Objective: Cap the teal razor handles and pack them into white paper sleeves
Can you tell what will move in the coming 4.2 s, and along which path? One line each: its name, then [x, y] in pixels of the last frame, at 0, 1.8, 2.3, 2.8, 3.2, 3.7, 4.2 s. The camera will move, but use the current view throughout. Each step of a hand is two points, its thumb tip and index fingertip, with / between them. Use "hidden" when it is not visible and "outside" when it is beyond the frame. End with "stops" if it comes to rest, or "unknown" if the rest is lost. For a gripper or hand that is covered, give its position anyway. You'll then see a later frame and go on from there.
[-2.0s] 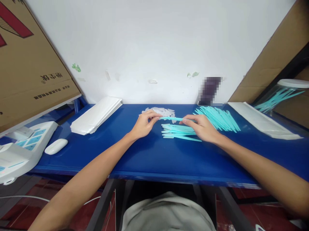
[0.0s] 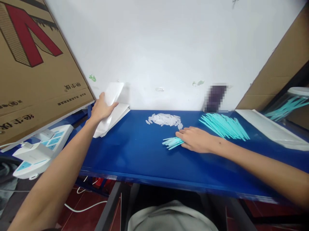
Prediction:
white paper sleeve: [108, 105] [181, 124] [282, 89] [263, 123] [270, 127] stops
left hand: [120, 102]/[107, 94] [167, 124]/[181, 113] [246, 158]/[279, 194] [150, 105]/[153, 108] [136, 112]/[136, 117] [139, 114]/[138, 120] [139, 115]/[138, 120]
right hand: [182, 143]/[179, 139] [187, 91]/[190, 92] [306, 60]/outside [270, 130]/[272, 129] [226, 103]/[229, 108] [215, 119]/[229, 123] [216, 122]/[223, 125]

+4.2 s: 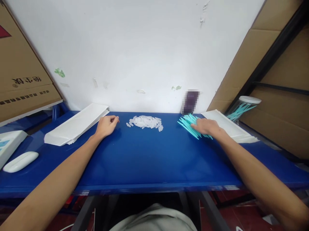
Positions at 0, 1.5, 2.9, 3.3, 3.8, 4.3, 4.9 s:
bunch of teal razor handles: [198, 128] [155, 149] [152, 151] stops
left hand: [119, 118]/[118, 124] [151, 164]/[157, 141] [140, 130]/[133, 140] [139, 128]/[135, 137] [135, 130]/[140, 130] [135, 128]/[136, 128] [135, 126]/[133, 131]
right hand: [191, 124]/[197, 126] [159, 155]/[158, 142] [154, 156]/[168, 158] [154, 157]/[160, 154] [154, 160]/[163, 159] [152, 164]/[157, 161] [153, 155]/[155, 154]

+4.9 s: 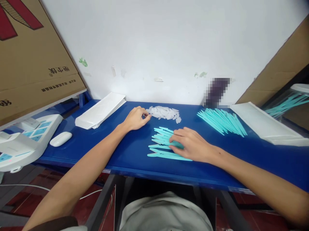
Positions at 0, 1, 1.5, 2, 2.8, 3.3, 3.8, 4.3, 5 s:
left hand: [151, 116]/[148, 120] [153, 116]/[149, 122] [153, 119]/[150, 123] [152, 119]/[145, 126] [159, 130]/[159, 125] [159, 137]/[161, 124] [160, 133]/[161, 123] [160, 137]/[162, 122] [161, 141]/[165, 121]
right hand: [170, 145]/[172, 145] [172, 143]/[173, 147] [169, 151]/[170, 151] [168, 151]/[168, 150] [173, 141]/[171, 141] [175, 139]/[175, 140] [178, 135]/[180, 136] [175, 130]/[175, 133] [171, 143]/[171, 141]

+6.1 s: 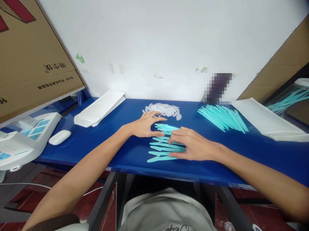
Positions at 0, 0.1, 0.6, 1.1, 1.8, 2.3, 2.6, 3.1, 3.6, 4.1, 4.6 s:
few teal razor handles: hidden hidden hidden hidden hidden hidden hidden hidden hidden [167, 127] [192, 130]
left hand: [164, 136]/[167, 121] [163, 127]/[165, 119] [156, 118]/[158, 117] [156, 119]/[156, 117] [157, 120]/[157, 119] [162, 127]/[162, 120] [162, 130]/[163, 119] [161, 127]/[162, 119] [159, 123]/[160, 119] [158, 120]/[160, 120] [157, 118]/[158, 119]
right hand: [169, 155]/[172, 147] [169, 159]/[171, 151] [168, 154]/[171, 152] [169, 145]/[171, 145] [171, 137]/[173, 140] [174, 133]/[173, 132] [176, 132]/[175, 132] [173, 136]/[173, 136] [176, 131]/[174, 132] [175, 128]/[174, 126] [201, 133]/[207, 137]

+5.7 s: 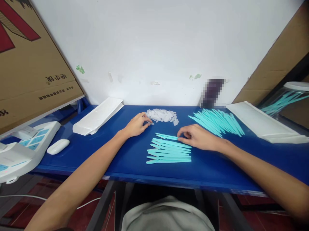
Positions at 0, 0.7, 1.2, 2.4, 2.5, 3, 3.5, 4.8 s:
teal razor handle: [168, 137] [173, 127] [172, 125] [170, 126] [169, 126] [168, 136] stops
teal razor handle: hidden [177, 136] [177, 136] [177, 136] [177, 136] [176, 134] [180, 123] [168, 129]
small translucent razor cap: [152, 123] [154, 125] [157, 123] [161, 124] [160, 124] [155, 136] stops
small translucent razor cap: hidden hidden hidden hidden hidden hidden [143, 118] [157, 130]
left hand: [151, 124]/[153, 124] [153, 126]/[155, 127] [154, 124]/[155, 124] [162, 126]/[163, 124] [161, 126]/[162, 125] [155, 129]/[152, 130] [141, 119]/[143, 116] [159, 129]/[158, 131]
right hand: [178, 139]/[180, 140] [179, 131]/[184, 135] [183, 125]/[185, 130] [179, 126]/[183, 131] [178, 126]/[181, 132] [185, 135]/[188, 137] [186, 127]/[189, 131] [178, 128]/[176, 130]

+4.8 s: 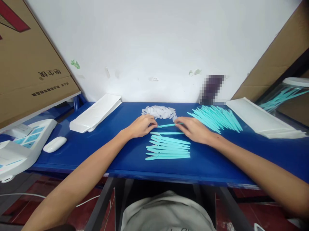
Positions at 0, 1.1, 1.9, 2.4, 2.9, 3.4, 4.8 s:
teal razor handle: hidden [169, 137] [171, 119] [172, 119] [171, 121] [168, 131] [170, 131]
small translucent razor cap: hidden [145, 117] [157, 117] [159, 118] [160, 119] [157, 130] [157, 130]
left hand: [158, 126]/[157, 128] [141, 117]/[145, 118] [156, 119]/[158, 116] [157, 119]/[160, 117] [162, 120]/[164, 117] [141, 112]/[143, 110] [148, 122]/[148, 123]
right hand: [177, 125]/[175, 127] [178, 137]/[181, 140] [183, 122]/[180, 125] [183, 120]/[183, 127] [181, 123]/[179, 125] [177, 136]/[173, 135] [182, 125]/[179, 125]

